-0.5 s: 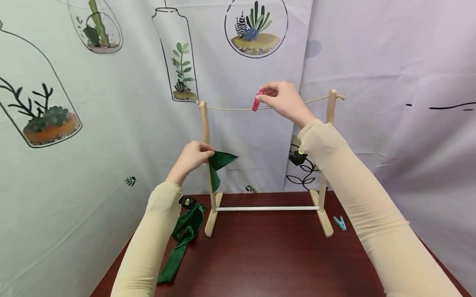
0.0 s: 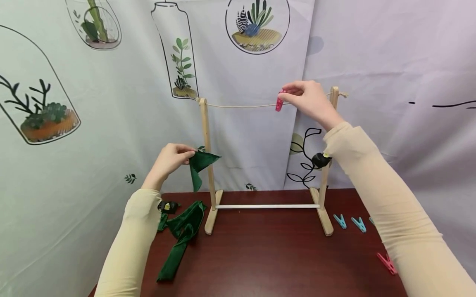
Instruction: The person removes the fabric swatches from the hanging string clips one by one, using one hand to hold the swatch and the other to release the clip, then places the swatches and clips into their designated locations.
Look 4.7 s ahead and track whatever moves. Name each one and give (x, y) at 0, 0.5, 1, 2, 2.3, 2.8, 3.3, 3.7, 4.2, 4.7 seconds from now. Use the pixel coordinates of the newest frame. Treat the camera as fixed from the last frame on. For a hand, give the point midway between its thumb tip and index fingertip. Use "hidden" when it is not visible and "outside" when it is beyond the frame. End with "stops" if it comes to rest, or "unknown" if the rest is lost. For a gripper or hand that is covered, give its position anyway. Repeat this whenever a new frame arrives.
green triangular fabric swatch: (200, 163) (170, 168) (148, 181) (137, 216) (140, 235) (145, 248) (147, 256) (149, 258) stops
pink clothespin: (280, 101) (308, 103) (342, 121) (370, 184) (371, 199) (369, 215) (365, 230) (360, 241) (359, 249) (362, 252)
left hand: (190, 152) (157, 157) (134, 171) (128, 207) (131, 221) (138, 233) (149, 239) (152, 241) stops
right hand: (278, 90) (306, 92) (340, 110) (370, 175) (369, 191) (366, 207) (361, 222) (356, 233) (353, 239) (352, 243)

